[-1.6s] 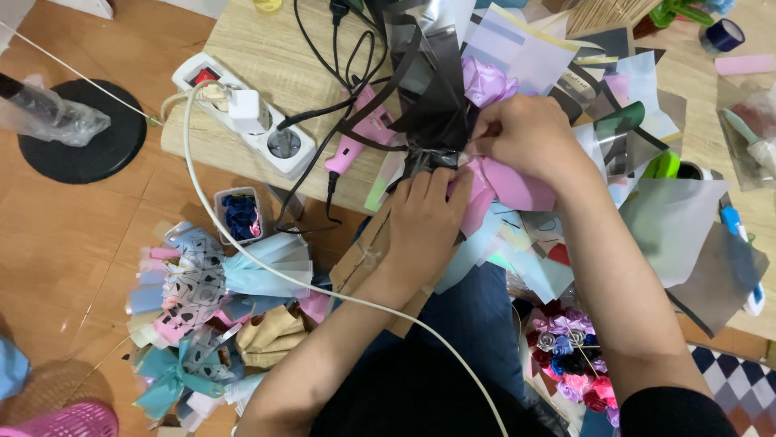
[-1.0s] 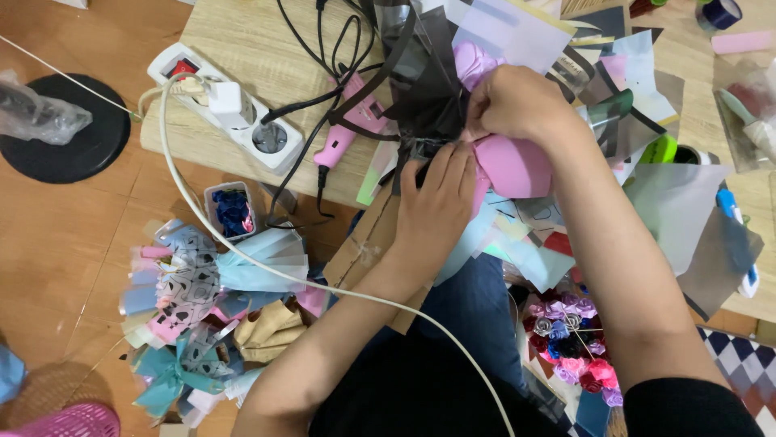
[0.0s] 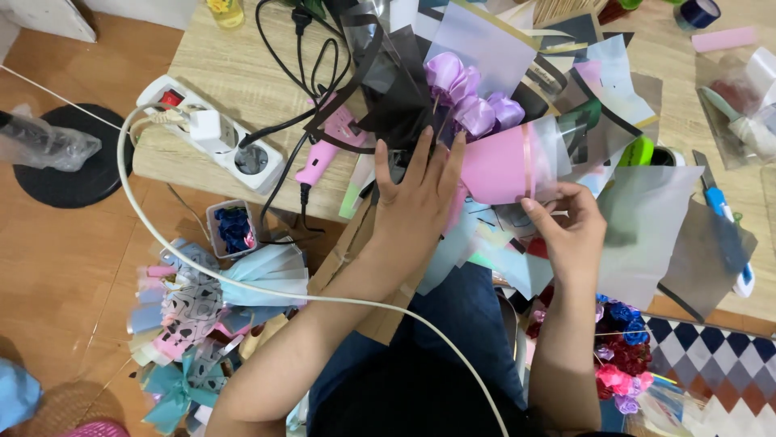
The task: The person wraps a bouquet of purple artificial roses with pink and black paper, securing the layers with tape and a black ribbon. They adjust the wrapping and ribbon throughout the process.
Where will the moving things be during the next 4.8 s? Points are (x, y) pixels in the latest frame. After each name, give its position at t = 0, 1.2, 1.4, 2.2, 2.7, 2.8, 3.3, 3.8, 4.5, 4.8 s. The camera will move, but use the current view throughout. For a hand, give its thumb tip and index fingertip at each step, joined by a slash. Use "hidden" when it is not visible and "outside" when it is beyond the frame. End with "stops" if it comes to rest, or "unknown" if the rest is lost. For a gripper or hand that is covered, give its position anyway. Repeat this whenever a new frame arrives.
purple rose bouquet in pink and black wrapping: (439, 143) (438, 142) (439, 144) (445, 150) (445, 157) (446, 155) (443, 153) (443, 152) (448, 164) (448, 164)
frosted translucent white sheet: (645, 231) (645, 231) (645, 231) (645, 231) (645, 231) (645, 231) (645, 231) (645, 231) (645, 231) (573, 194)
left hand: (440, 175)/(463, 135) (455, 182)/(464, 130) (451, 178)/(470, 128) (393, 196)/(373, 185) (386, 170)/(384, 166) (380, 165)/(380, 164) (365, 146)/(373, 137) (410, 208)/(401, 195) (537, 278)/(550, 239) (556, 252)/(579, 225)
right hand: (526, 200)/(550, 187) (570, 166)/(565, 169) (611, 184)/(607, 187) (450, 299)/(456, 262) (446, 179)/(458, 158) (441, 187)/(451, 162) (442, 187)/(453, 154) (454, 178)/(457, 150) (684, 266)/(668, 246) (566, 277)/(560, 275)

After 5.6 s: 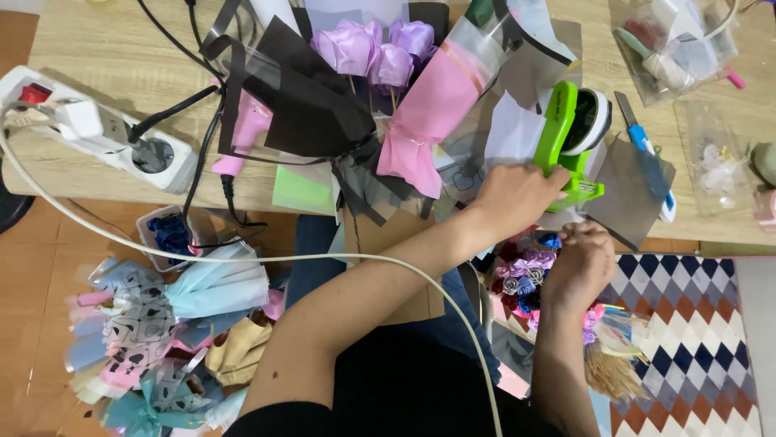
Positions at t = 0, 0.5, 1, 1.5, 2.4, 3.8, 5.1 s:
frosted translucent white sheet: (515, 140) (518, 150) (573, 187) stops
strip of clear tape: (575, 216) (581, 238) (476, 246) (397, 198) (382, 184) (373, 142) (372, 145)
left hand: (561, 193)/(557, 174) (569, 188)/(574, 177) (469, 271)/(459, 245) (407, 211)/(401, 186) (377, 187)/(376, 189) (366, 161)/(360, 168) (369, 162)/(361, 171)
right hand: (581, 241)/(574, 249) (584, 252)/(577, 257) (494, 251)/(491, 263) (422, 233)/(445, 230) (399, 193)/(421, 197) (384, 108)/(389, 104) (391, 148)/(378, 129)

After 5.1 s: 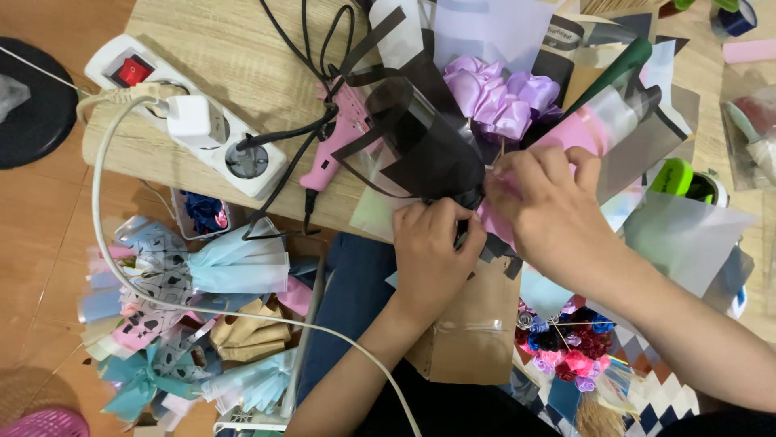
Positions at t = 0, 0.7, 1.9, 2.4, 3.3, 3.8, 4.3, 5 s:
purple rose bouquet in pink and black wrapping: (485, 174) (484, 180) (484, 174) (485, 198) (440, 217) (350, 229) (378, 243) (379, 200)
left hand: (474, 218)/(464, 226) (470, 216)/(460, 216) (527, 288)/(514, 236) (502, 313)/(506, 280) (367, 329)/(315, 274) (285, 387)/(137, 384) (250, 399)/(256, 383) outside
right hand: (499, 207)/(489, 183) (497, 233)/(479, 202) (623, 186)/(618, 178) (637, 270)/(640, 229) (382, 345)/(399, 287) (377, 297)/(380, 248) (376, 306)/(380, 261) (373, 302)/(378, 267)

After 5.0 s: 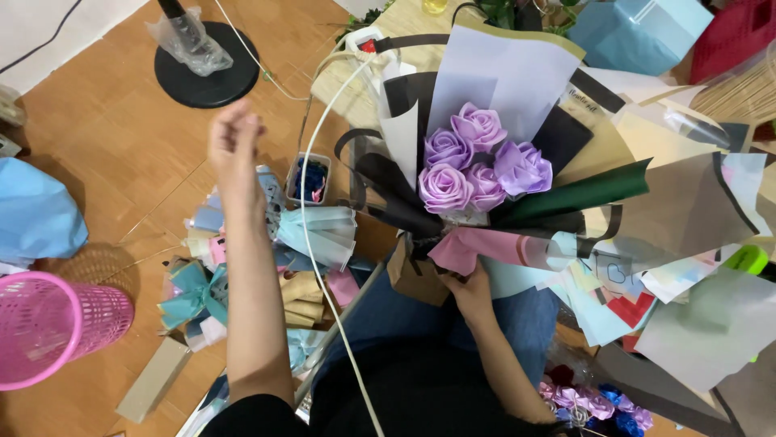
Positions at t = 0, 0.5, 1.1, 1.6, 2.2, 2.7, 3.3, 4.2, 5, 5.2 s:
purple rose bouquet in pink and black wrapping: (475, 194) (479, 197) (482, 197) (475, 197) (479, 198) (480, 202) (494, 190) (487, 211) (588, 235) (560, 225)
left hand: (254, 116)/(244, 103) (417, 126)/(391, 125) (343, 136)/(333, 147) (352, 167)/(327, 136) (422, 211)/(387, 176) (387, 189)/(321, 139) (312, 229)/(318, 220) (435, 266)/(424, 212) (515, 276)/(482, 186) (514, 267)/(483, 186)
right hand: (440, 271)/(453, 248) (441, 274)/(455, 252) (443, 272)/(459, 251) (439, 272)/(461, 245) (448, 276)/(463, 250) (446, 274)/(462, 251) (446, 277)/(468, 252) (516, 289)/(527, 288) (555, 301)/(565, 285) (534, 286)/(552, 264)

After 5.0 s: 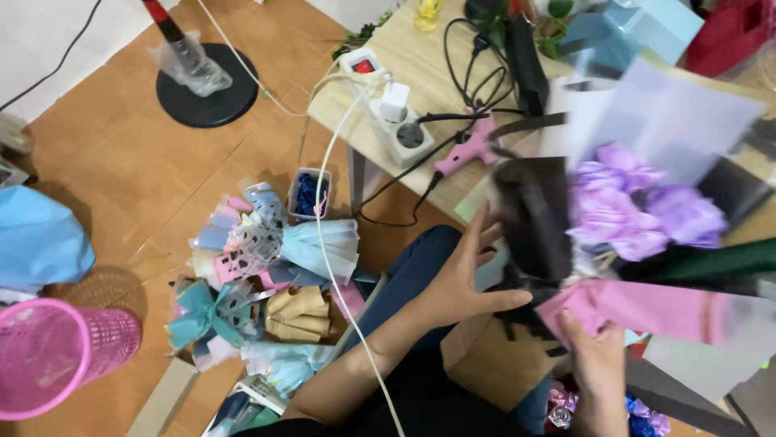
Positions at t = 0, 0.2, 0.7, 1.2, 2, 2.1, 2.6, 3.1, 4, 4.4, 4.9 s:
purple rose bouquet in pink and black wrapping: (594, 249) (563, 240) outside outside outside outside outside outside (562, 187) stops
light blue paper sheet: (523, 288) (523, 288) (523, 288) (538, 266) (530, 262) (535, 245) (524, 192) (532, 198) (520, 193) stops
left hand: (522, 296)/(484, 204) (521, 286)/(486, 204) (474, 256)/(469, 234) (505, 259)/(493, 253) (531, 256)/(518, 224) (524, 237)/(513, 217) (519, 165)/(516, 148) (554, 196)/(539, 158) (555, 241)/(508, 198) (557, 231)/(507, 195) (561, 230)/(507, 196)
right hand: (564, 314)/(573, 296) (542, 301)/(558, 277) outside outside outside outside outside outside (654, 238)/(722, 226) (712, 232)/(749, 233) (662, 236)/(695, 224)

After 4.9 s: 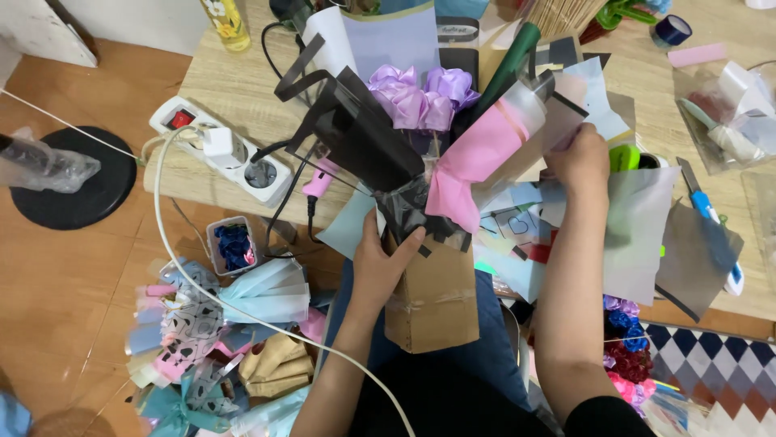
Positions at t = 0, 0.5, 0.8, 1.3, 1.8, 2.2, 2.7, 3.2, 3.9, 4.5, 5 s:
purple rose bouquet in pink and black wrapping: (427, 168) (455, 166) stops
pink wrapping sheet with gold stripe: hidden (695, 101) (680, 176) (493, 257) (456, 253) (474, 281) (447, 274) (441, 258) (439, 267) (464, 273) (455, 233)
light blue paper sheet: (349, 225) (349, 225) (350, 208) (357, 205) stops
left hand: (432, 222)/(382, 198) (445, 227)/(415, 192) (447, 218)/(399, 186) (477, 304)/(442, 236) (421, 259)/(435, 241) (450, 291)/(414, 217) (410, 249)/(396, 210) (378, 245)/(385, 209) (406, 279)/(403, 251) (412, 275)/(386, 225) (465, 268)/(436, 254)
right hand: (553, 162)/(576, 139) (728, 110)/(762, 88) (753, 189)/(757, 179) (565, 220)/(529, 200) (453, 288)/(502, 206) (483, 291)/(488, 251) (441, 300)/(455, 240) (466, 290)/(470, 255) (470, 293)/(465, 277) (527, 284)/(526, 269) (487, 280)/(496, 242)

